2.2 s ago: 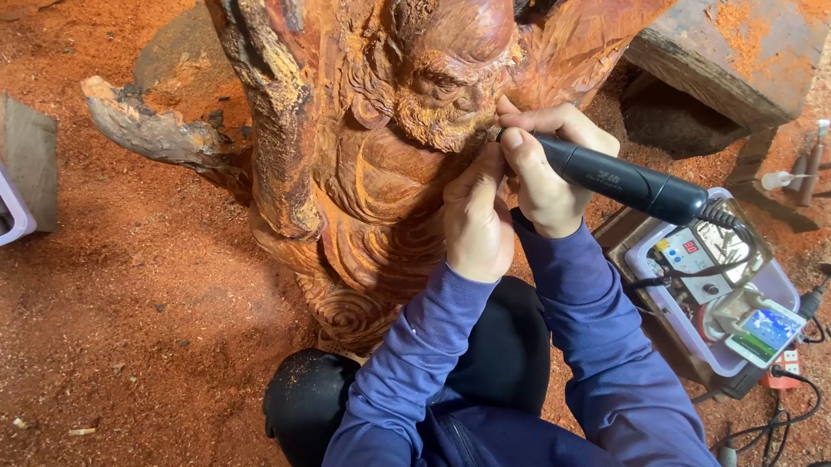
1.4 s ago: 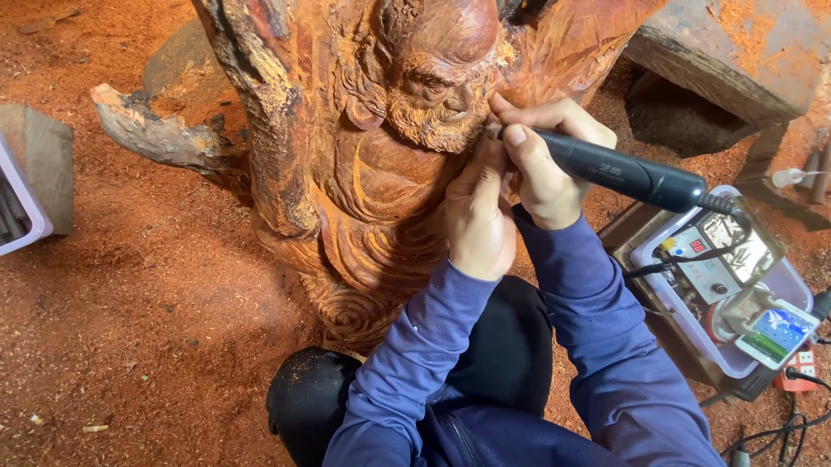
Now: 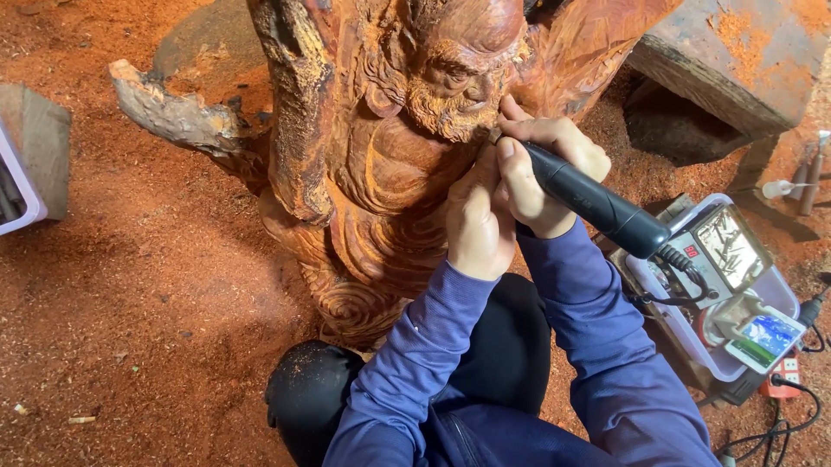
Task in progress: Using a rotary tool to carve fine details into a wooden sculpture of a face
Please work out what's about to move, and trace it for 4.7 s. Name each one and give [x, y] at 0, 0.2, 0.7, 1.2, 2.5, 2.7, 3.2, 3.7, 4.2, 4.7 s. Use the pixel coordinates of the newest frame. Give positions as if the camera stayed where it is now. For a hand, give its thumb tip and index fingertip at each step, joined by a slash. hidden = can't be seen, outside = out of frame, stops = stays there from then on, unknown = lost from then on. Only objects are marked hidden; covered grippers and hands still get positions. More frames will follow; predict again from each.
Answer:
black corded rotary carving tool: [584, 195] [589, 194] [611, 166] [610, 170] [605, 146] [603, 149] [601, 195] [561, 206] [559, 211] [560, 218]
left hand: [488, 162]/[514, 151] [489, 166]/[513, 153] [498, 160]/[510, 140] [500, 170]/[515, 162] [493, 155]/[515, 141] [490, 161]/[511, 147] [493, 161]/[519, 154] [470, 167]/[492, 156] [469, 169]/[487, 156] [471, 174]/[488, 165]
right hand: [501, 142]/[505, 131] [499, 140]/[503, 131] [514, 132]/[511, 121] [519, 140]/[514, 129] [525, 120]/[516, 121] [518, 125]/[510, 119] [531, 149]/[529, 132] [501, 159]/[500, 137] stops

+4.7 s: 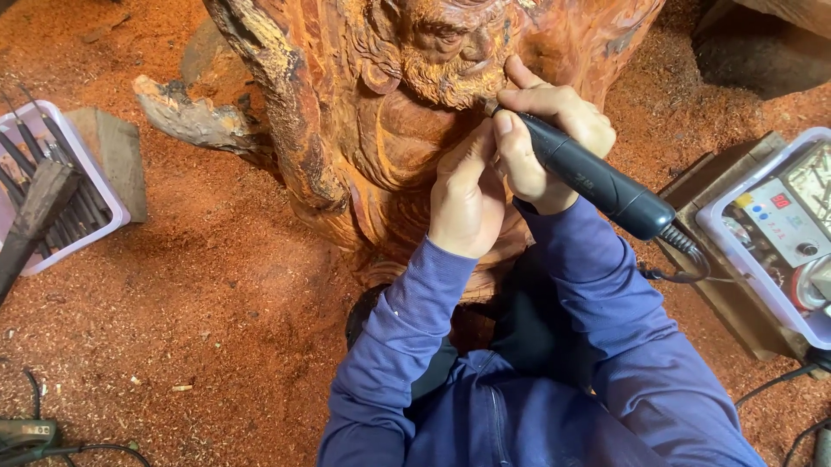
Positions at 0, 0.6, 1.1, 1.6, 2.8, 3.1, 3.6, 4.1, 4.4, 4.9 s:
black corded rotary carving tool: [584, 171] [586, 177] [566, 199] [591, 191] [604, 180] [594, 179] [607, 171] [615, 159] [617, 170] [605, 166]
left hand: [484, 138]/[501, 125] [489, 139]/[508, 126] [481, 143]/[504, 138] [495, 146]/[516, 127] [509, 143]/[523, 123] [498, 137]/[516, 118] [504, 136]/[520, 108] [511, 134]/[526, 112] [509, 142]/[523, 122] [498, 138]/[515, 124]
right hand: [505, 120]/[508, 99] [509, 124]/[511, 105] [500, 132]/[506, 117] [517, 131]/[520, 116] [529, 128]/[529, 104] [514, 118]/[519, 102] [519, 115]/[525, 101] [529, 114]/[527, 102] [533, 121]/[534, 103] [517, 120]/[520, 101]

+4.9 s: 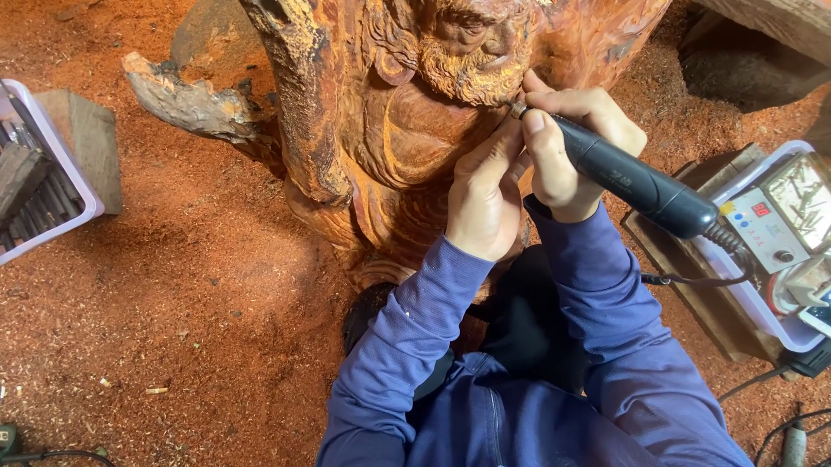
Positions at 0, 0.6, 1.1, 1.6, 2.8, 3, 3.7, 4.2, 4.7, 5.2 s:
black corded rotary carving tool: [618, 171] [635, 165] [625, 164] [667, 98] [660, 110] [661, 109] [555, 205] stops
left hand: [508, 139]/[526, 126] [522, 141]/[538, 121] [511, 136]/[528, 121] [529, 126]/[538, 98] [526, 132]/[537, 103] [531, 133]/[539, 102] [476, 152]/[494, 144] stops
right hand: [533, 121]/[536, 102] [551, 117]/[551, 104] [534, 114]/[535, 91] [560, 81]/[548, 79] [557, 88]/[545, 87] [563, 85]/[550, 82] [496, 157]/[506, 122] stops

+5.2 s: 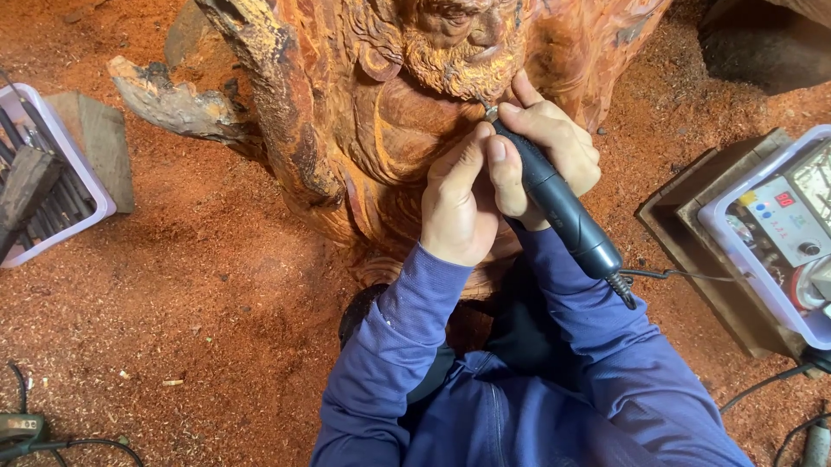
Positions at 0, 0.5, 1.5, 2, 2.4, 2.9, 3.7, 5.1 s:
black corded rotary carving tool: [556, 200] [557, 201] [555, 202] [624, 162] [551, 189] [536, 186] [536, 218] [528, 204]
left hand: [476, 141]/[493, 132] [477, 142]/[496, 133] [478, 144]/[497, 136] [507, 142]/[529, 129] [480, 129]/[498, 128] [462, 116]/[479, 140] [495, 143]/[505, 153] [489, 129]/[506, 132]
right hand: [493, 142]/[503, 114] [498, 143]/[507, 113] [499, 146]/[507, 118] [519, 119]/[519, 91] [497, 136]/[501, 95] [480, 127]/[491, 94] [493, 194]/[523, 124] [497, 161]/[516, 114]

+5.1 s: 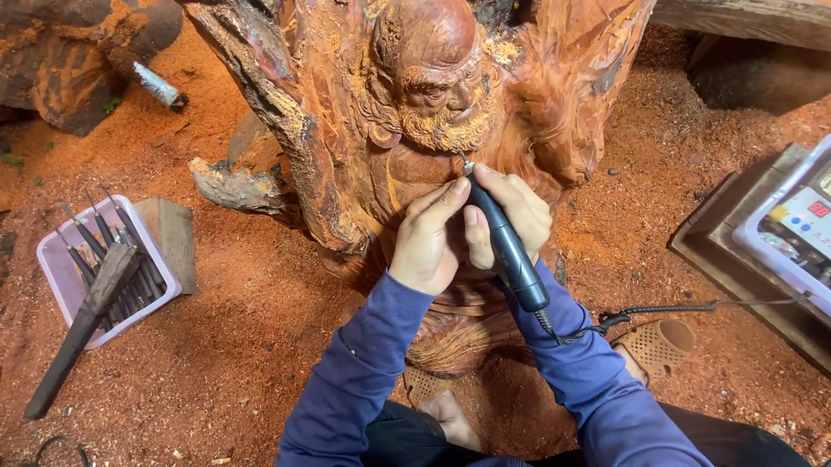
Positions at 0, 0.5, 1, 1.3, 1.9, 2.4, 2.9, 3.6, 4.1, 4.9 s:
black corded rotary carving tool: [504, 239] [509, 240] [567, 227] [547, 230] [572, 208] [584, 194] [577, 195] [596, 163] [609, 144] [604, 176]
left hand: [463, 183]/[479, 183] [469, 185]/[483, 186] [492, 186]/[502, 184] [471, 181]/[490, 189] [485, 180]/[500, 182] [499, 172]/[507, 164] [489, 174]/[501, 172] [503, 171]/[511, 159] [519, 162]/[522, 145] [519, 172]/[522, 156]
right hand: [466, 207]/[475, 169] [471, 211]/[479, 171] [507, 185]/[505, 166] [484, 178]/[488, 164] [501, 163]/[497, 155] [520, 160]/[509, 150] [503, 162]/[499, 153] [523, 143]/[511, 137] [529, 138]/[519, 131] [535, 151]/[518, 142]

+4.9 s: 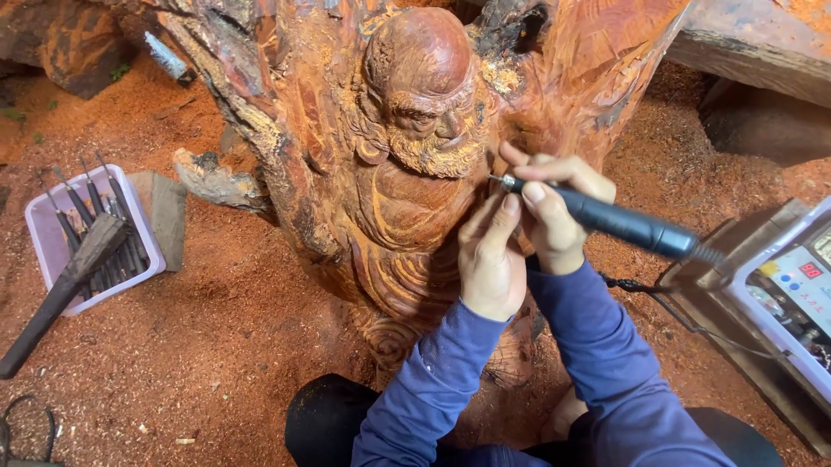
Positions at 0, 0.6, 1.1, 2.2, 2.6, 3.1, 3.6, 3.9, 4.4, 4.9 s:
black corded rotary carving tool: [599, 215] [514, 269] [520, 266] [568, 222] [581, 214] [561, 227] [569, 215] [567, 210] [566, 205] [577, 203]
left hand: [513, 197]/[519, 180] [461, 208]/[471, 230] [467, 207]/[475, 228] [492, 200]/[498, 186] [512, 198]/[513, 184] [485, 198]/[495, 186] [495, 194]/[495, 177] [490, 194]/[490, 177] [495, 189]/[496, 174] [511, 188]/[508, 173]
right hand: [529, 180]/[515, 167] [466, 233]/[473, 200] [470, 224]/[476, 195] [514, 198]/[503, 169] [533, 197]/[511, 167] [505, 203]/[494, 173] [518, 194]/[502, 166] [517, 192]/[500, 165] [518, 187]/[501, 161] [525, 187]/[509, 162]

